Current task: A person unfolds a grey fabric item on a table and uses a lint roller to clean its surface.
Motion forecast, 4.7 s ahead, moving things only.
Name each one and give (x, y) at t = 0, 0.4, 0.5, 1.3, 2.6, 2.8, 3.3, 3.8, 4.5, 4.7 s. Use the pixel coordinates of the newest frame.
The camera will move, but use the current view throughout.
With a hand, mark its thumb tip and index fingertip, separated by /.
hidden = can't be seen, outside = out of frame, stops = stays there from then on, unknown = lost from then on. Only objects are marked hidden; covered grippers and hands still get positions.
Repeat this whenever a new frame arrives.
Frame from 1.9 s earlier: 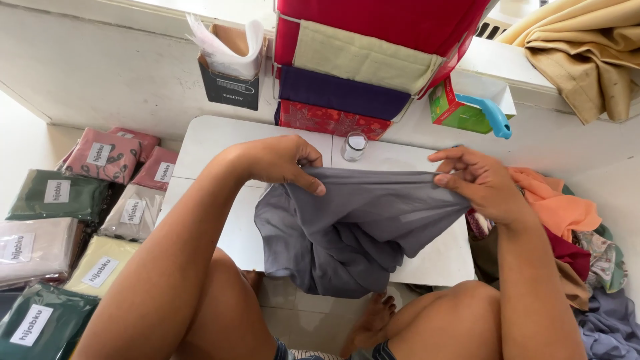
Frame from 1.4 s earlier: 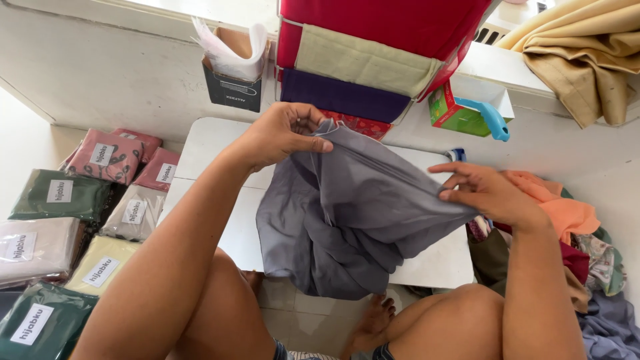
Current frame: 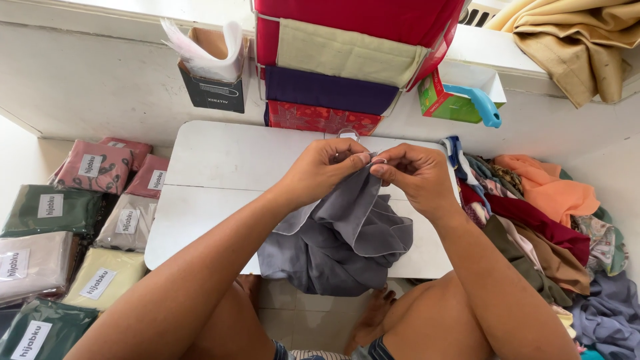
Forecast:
grey fabric scarf: (338, 235) (340, 235) (340, 236) (340, 236) (373, 218) (379, 206) (375, 192) (383, 192) (335, 215) (336, 229)
left hand: (368, 157)/(373, 160) (373, 177)/(372, 163) (370, 171)/(371, 161) (366, 172)/(363, 153) (359, 213)/(350, 201) (350, 195)/(349, 184) (305, 158)/(300, 151) (226, 158)/(241, 152) (56, 165)/(39, 156) (136, 194)/(128, 175)
right hand: (374, 169)/(376, 162) (377, 166)/(381, 146) (376, 175)/(383, 141) (376, 162)/(375, 161) (479, 126)/(475, 132) (500, 128)/(495, 127) (540, 127)/(538, 121) outside (621, 149)/(620, 134) (596, 138)/(605, 128)

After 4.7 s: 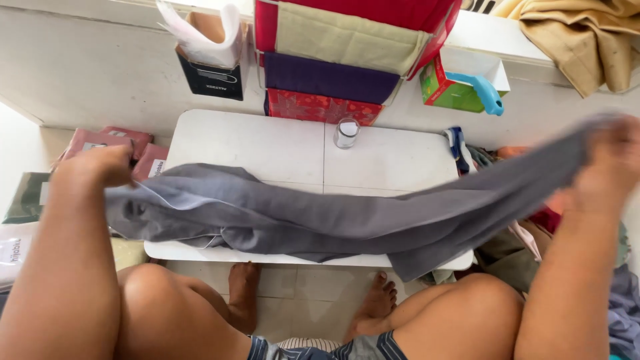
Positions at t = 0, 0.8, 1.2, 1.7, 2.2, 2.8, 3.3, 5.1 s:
grey fabric scarf: (335, 222) (320, 228) (319, 225) (310, 228) (303, 227) (273, 206) (283, 204) (304, 216)
left hand: (134, 187)/(126, 168) (404, 197)/(395, 185) (391, 192)/(384, 183) (387, 190)/(375, 173) (381, 160)/(372, 159) (407, 187)/(395, 177) (380, 165)/(391, 172) (293, 140)/(314, 137)
right hand: (602, 129)/(613, 119) (455, 152)/(459, 148) (465, 131)/(462, 130) (445, 131)/(447, 134) (450, 122)/(446, 127) (421, 131)/(419, 140) (459, 118)/(445, 134) unknown

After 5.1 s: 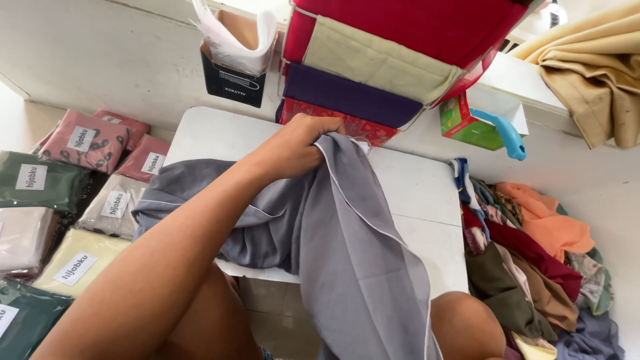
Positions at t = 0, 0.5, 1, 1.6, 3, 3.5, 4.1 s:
grey fabric scarf: (325, 225) (326, 231) (367, 241) (320, 232) (361, 206) (362, 213) (339, 235)
left hand: (324, 148)/(346, 149) (313, 136)/(329, 133) (276, 124)/(291, 117) (372, 192)/(389, 179) (260, 116)/(274, 106) (271, 157)/(281, 143) (332, 210)/(371, 177)

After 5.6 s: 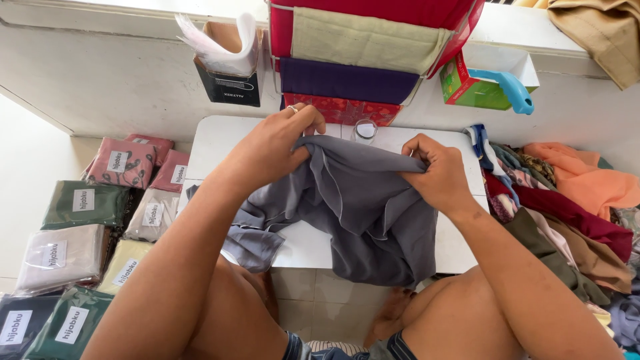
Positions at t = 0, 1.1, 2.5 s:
grey fabric scarf: (330, 205) (334, 213) (333, 220)
left hand: (302, 150)/(313, 131) (352, 173)/(358, 150) (374, 190)/(373, 168)
right hand: (395, 161)/(404, 163) (368, 176)/(369, 174) (378, 176)/(384, 177)

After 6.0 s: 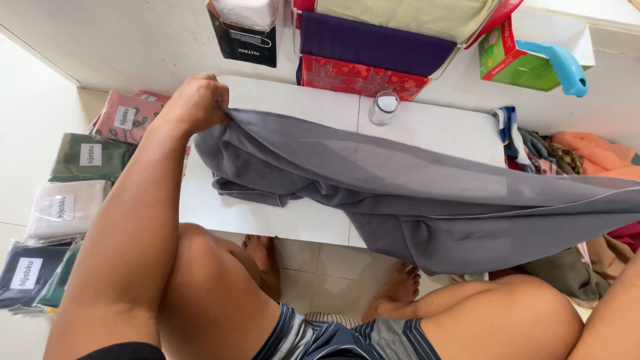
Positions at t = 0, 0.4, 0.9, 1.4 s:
grey fabric scarf: (385, 192) (349, 192) (318, 167) (310, 159)
left hand: (229, 124)/(224, 110) (352, 146)/(354, 98) (443, 161)/(441, 155) (442, 164)/(431, 154)
right hand: (626, 141)/(639, 128) (512, 138)/(516, 96) (435, 158)/(490, 84) (445, 159)/(449, 157)

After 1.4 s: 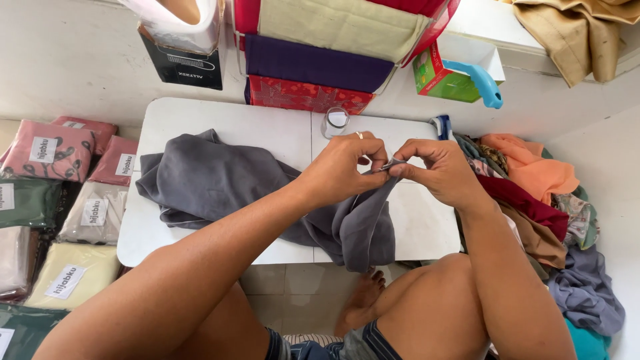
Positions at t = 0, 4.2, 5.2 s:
grey fabric scarf: (265, 185) (355, 202) (336, 208)
left hand: (388, 177)/(377, 169) (193, 202)/(204, 185) (189, 186)/(190, 165)

